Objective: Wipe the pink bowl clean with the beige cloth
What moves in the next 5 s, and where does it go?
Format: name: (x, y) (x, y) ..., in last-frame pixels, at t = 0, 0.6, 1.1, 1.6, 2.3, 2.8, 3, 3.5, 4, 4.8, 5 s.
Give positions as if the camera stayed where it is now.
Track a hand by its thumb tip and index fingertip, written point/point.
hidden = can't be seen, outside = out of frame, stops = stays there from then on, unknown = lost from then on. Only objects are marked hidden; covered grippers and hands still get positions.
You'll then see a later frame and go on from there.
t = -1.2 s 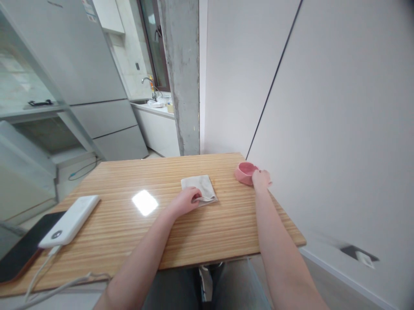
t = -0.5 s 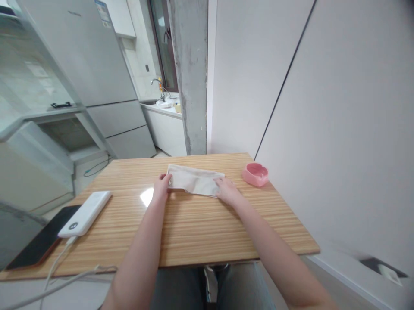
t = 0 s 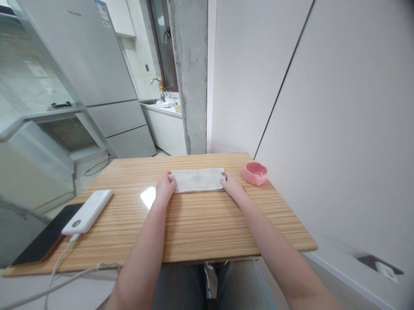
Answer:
pink bowl: (254, 174) (254, 174) (254, 174) (254, 174) (254, 174) (254, 174) (254, 174) (254, 174) (254, 174) (201, 170) (177, 180)
beige cloth: (197, 180) (199, 180) (196, 177) (198, 184) (268, 207) (273, 208) stops
left hand: (172, 180)/(172, 175) (179, 184)/(174, 172) (199, 183)/(204, 171) (206, 186)/(209, 177) (200, 184)/(202, 185) (202, 194)/(204, 191) (200, 194)/(203, 191) (200, 194)/(203, 191) (204, 193)/(204, 193) (197, 185)/(200, 174) (180, 192)/(177, 192)
right hand: (222, 180)/(221, 174) (215, 185)/(215, 180) (205, 193)/(206, 184) (213, 179)/(208, 175) (272, 213)/(271, 203) (203, 190)/(196, 182) (199, 190)/(192, 185) (199, 190)/(194, 185) (217, 175)/(217, 171) (201, 184)/(199, 185) (193, 188)/(191, 177)

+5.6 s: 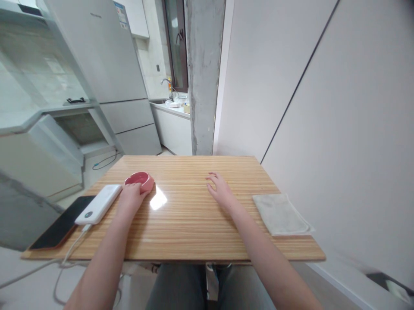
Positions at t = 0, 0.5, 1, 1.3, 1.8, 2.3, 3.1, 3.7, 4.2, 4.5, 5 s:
pink bowl: (139, 183) (139, 184) (139, 184) (139, 184) (139, 184) (139, 184) (139, 184) (139, 182) (193, 180) (208, 184) (210, 188)
beige cloth: (281, 214) (268, 211) (123, 221) stops
left hand: (149, 189)/(143, 192) (172, 197)/(172, 189) (169, 219)/(168, 209) (154, 221)/(155, 219) (210, 193)/(210, 192) (209, 194)/(212, 191) (208, 193)/(211, 191) (153, 181)/(147, 177) (200, 188)/(197, 190) (216, 195)/(215, 193) (204, 196)/(205, 187)
right hand: (210, 183)/(206, 178) (271, 212)/(269, 207) (199, 210)/(195, 205) (219, 194)/(216, 191) (212, 187)/(204, 176) (208, 190)/(203, 187) (208, 191)/(203, 185) (221, 179)/(220, 170) (226, 172)/(224, 168) (214, 180)/(212, 173) (215, 181)/(212, 176)

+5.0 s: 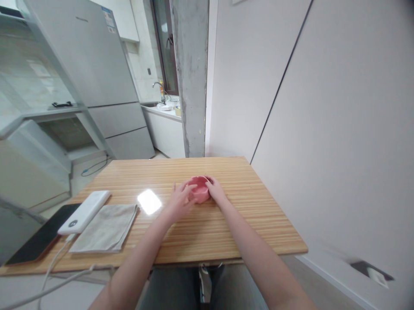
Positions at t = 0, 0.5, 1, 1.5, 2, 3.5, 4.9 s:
pink bowl: (200, 189) (199, 189) (199, 189) (197, 188) (195, 186) (189, 175) (191, 175)
beige cloth: (107, 227) (116, 227) (150, 223) (204, 191) (200, 185) (197, 185) (199, 183)
left hand: (193, 198)/(195, 189) (116, 218)/(123, 215) (145, 213)/(142, 215) (196, 174)/(193, 169) (191, 184)/(194, 183) (189, 178)/(181, 166) (192, 180)/(184, 167)
right hand: (205, 183)/(202, 177) (206, 182)/(202, 177) (211, 174)/(208, 174) (206, 180)/(206, 178) (196, 196)/(196, 192) (194, 191)/(192, 189) (196, 189)/(192, 185)

